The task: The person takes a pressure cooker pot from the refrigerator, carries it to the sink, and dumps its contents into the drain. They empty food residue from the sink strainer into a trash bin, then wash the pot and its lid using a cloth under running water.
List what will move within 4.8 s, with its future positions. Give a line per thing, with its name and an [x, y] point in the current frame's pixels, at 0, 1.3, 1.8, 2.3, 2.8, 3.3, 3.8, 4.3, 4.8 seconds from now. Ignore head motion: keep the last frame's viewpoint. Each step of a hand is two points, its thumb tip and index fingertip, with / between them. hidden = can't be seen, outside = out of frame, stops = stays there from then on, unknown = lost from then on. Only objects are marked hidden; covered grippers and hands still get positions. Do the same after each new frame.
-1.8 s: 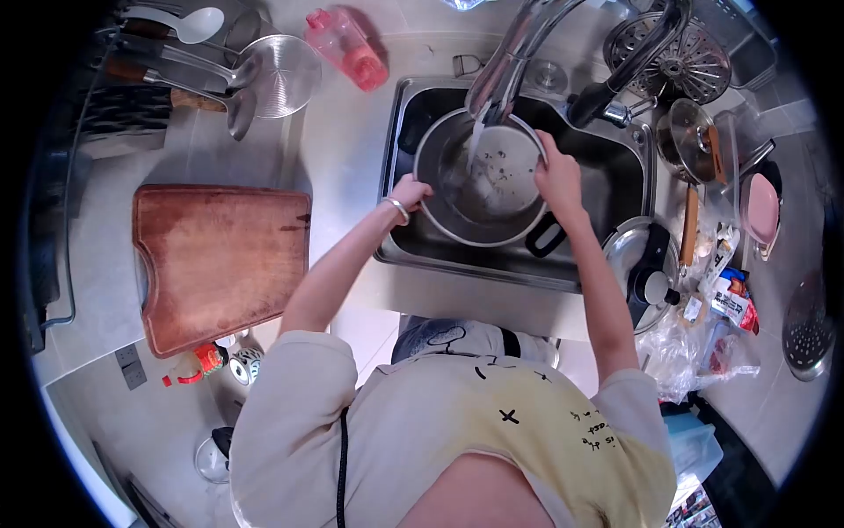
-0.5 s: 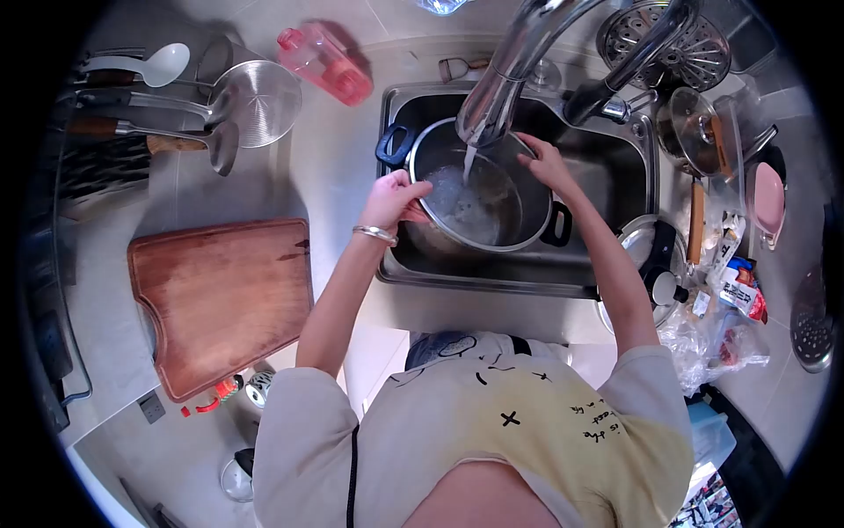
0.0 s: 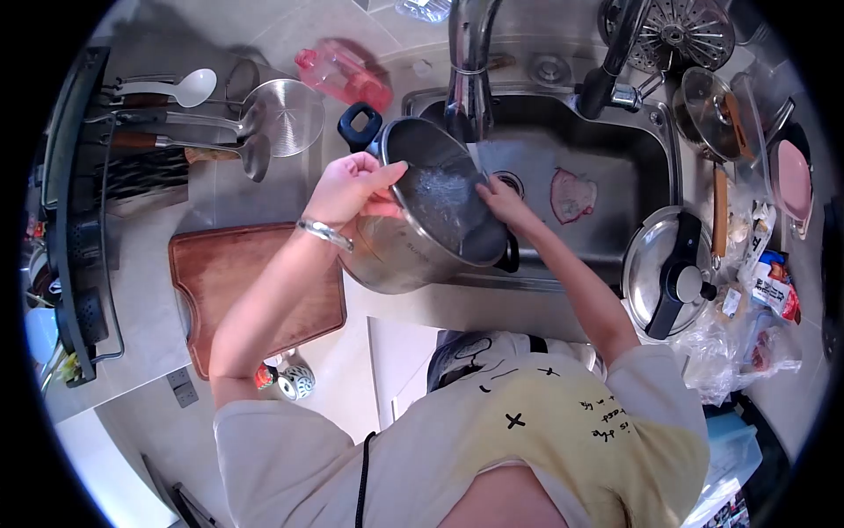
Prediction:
steel pressure cooker pot: [425, 206] [444, 204] [488, 172] [493, 177] stops
pink and white dishcloth: [572, 195] [572, 195] [572, 195] [572, 195] [591, 195] [470, 163] [482, 180] [478, 175] [497, 182]
left hand: [401, 163]/[380, 174] [431, 154]/[418, 160] [437, 197]/[427, 201] [451, 202]/[444, 203] [466, 206]/[465, 198] [469, 158]/[475, 160] [475, 168]/[468, 166] [484, 189]/[483, 163] [493, 181]/[487, 174]
right hand: [476, 185]/[479, 182] [495, 208]/[485, 180] [541, 154]/[538, 126] [543, 151]/[546, 142] [584, 197]/[593, 196] [481, 165]/[480, 163] [494, 169]/[497, 169] [477, 186]/[477, 172] [507, 201]/[514, 195]

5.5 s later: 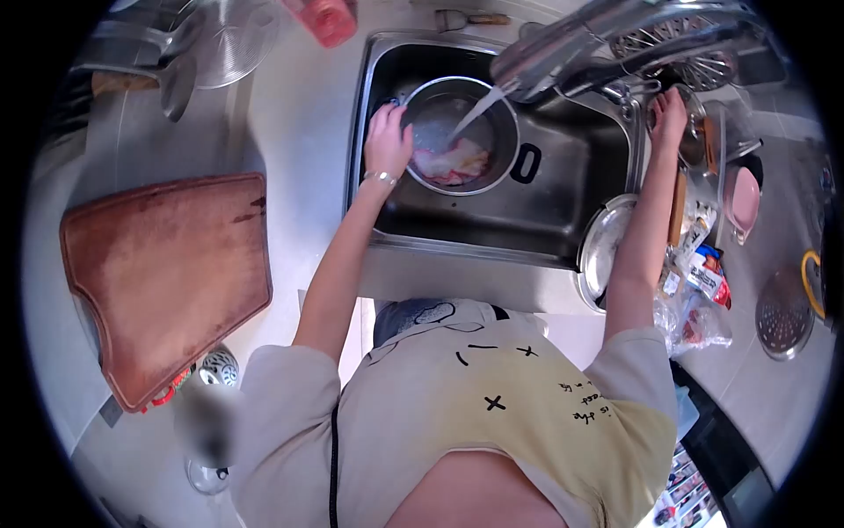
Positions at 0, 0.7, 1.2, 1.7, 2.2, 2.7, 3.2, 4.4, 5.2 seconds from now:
steel pressure cooker pot: [458, 135] [463, 151] [468, 154] stops
pink and white dishcloth: [452, 162] [452, 162] [452, 162] [474, 161] [442, 196] [496, 182] [505, 137] [501, 155] [447, 103]
left hand: [409, 127]/[403, 108] [406, 148]/[397, 141] [411, 147]/[401, 154] [412, 145]/[401, 159] [412, 143]/[406, 130] [414, 146]/[408, 132] [412, 146]/[407, 130] [412, 146]/[407, 118] [406, 137]/[408, 122]
right hand: [672, 88]/[668, 88] [665, 78]/[656, 75] [526, 127]/[526, 117] [477, 187]/[474, 180] [452, 202]/[452, 205] [496, 200]/[491, 190] [515, 156]/[503, 145] [507, 180]/[502, 173] [420, 112]/[435, 99]

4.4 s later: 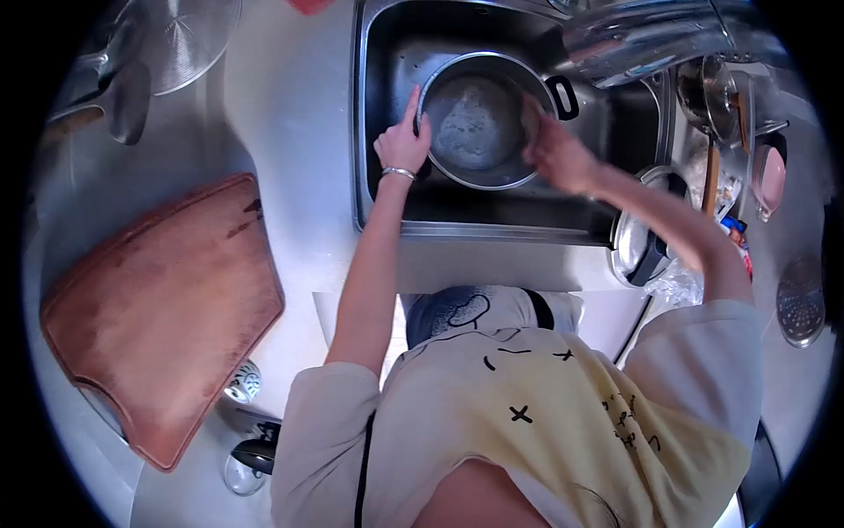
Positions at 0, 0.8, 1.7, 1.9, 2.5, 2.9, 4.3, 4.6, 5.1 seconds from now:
pink and white dishcloth: [531, 125] [465, 66] [530, 112] [516, 153] [445, 88] [463, 160] [453, 146] [474, 97] [470, 118]
right hand: [536, 152]/[529, 144] [432, 79]/[447, 62] [525, 136]/[503, 121] [477, 172]/[478, 149] [527, 76]/[503, 63] [467, 170]/[471, 166] [455, 154]/[444, 137] [480, 109]/[473, 91] [479, 119]/[478, 113]

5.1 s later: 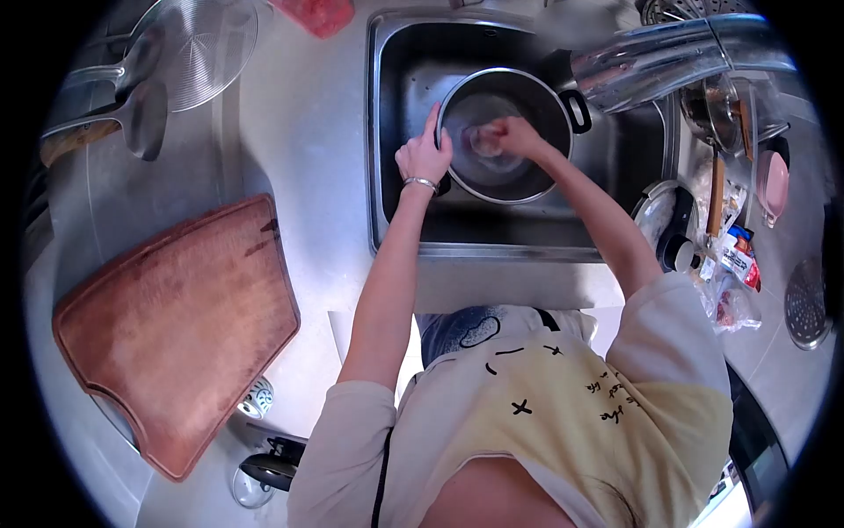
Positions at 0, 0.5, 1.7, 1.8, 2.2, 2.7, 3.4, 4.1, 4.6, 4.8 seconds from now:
pink and white dishcloth: [481, 140] [467, 156] [489, 84] [461, 93] [460, 164] [446, 115] [458, 157] [490, 161] [492, 116] [495, 139]
right hand: [490, 141]/[488, 135] [449, 160]/[441, 156] [511, 90]/[506, 76] [526, 92]/[521, 73] [459, 164]/[455, 162] [516, 82]/[508, 61] [452, 160]/[452, 164] [506, 171]/[504, 157] [507, 131]/[492, 115] [481, 151]/[477, 129]

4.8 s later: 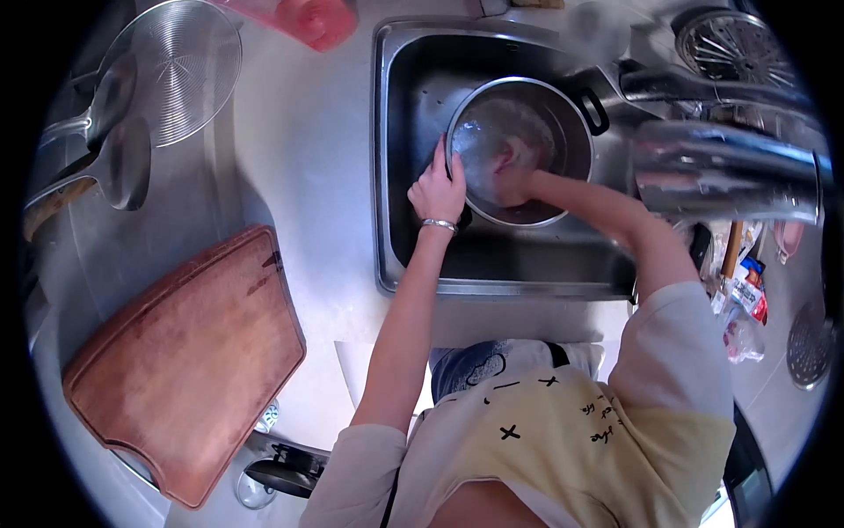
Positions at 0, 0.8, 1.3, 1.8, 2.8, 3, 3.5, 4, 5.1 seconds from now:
pink and white dishcloth: [512, 160] [473, 145] [488, 193] [548, 152] [470, 113] [561, 164] [467, 169] [491, 110] [486, 113]
right hand: [496, 173]/[492, 148] [464, 159]/[463, 147] [480, 197]/[476, 196] [550, 169]/[541, 151] [508, 111]/[479, 108] [555, 191]/[544, 169] [466, 198]/[464, 166] [463, 122]/[474, 108] [487, 122]/[483, 113]

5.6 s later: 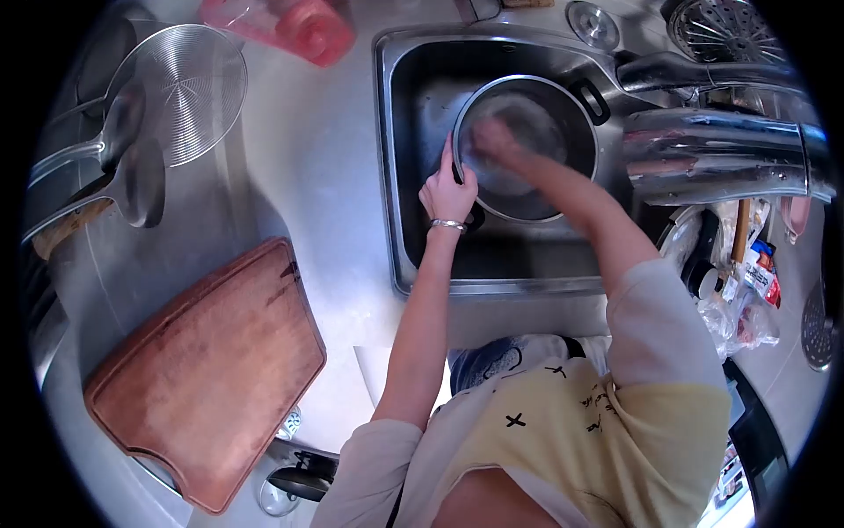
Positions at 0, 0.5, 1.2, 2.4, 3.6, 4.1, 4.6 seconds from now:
steel pressure cooker pot: [525, 148] [526, 150] [529, 155] [530, 155] [531, 152] [532, 154] [551, 161]
pink and white dishcloth: [485, 135] [483, 145] [487, 190] [513, 211] [474, 151] [534, 141] [511, 185]
left hand: [466, 167]/[449, 134] [465, 165]/[452, 135] [466, 164]/[453, 137] [467, 165]/[453, 130] [454, 157]/[453, 149] [483, 172]/[453, 153] [503, 194]/[471, 159]
right hand: [478, 148]/[478, 140] [480, 173]/[471, 154] [497, 210]/[488, 204] [538, 226]/[531, 219] [467, 159]/[466, 148] [531, 151]/[529, 138] [513, 197]/[508, 184]

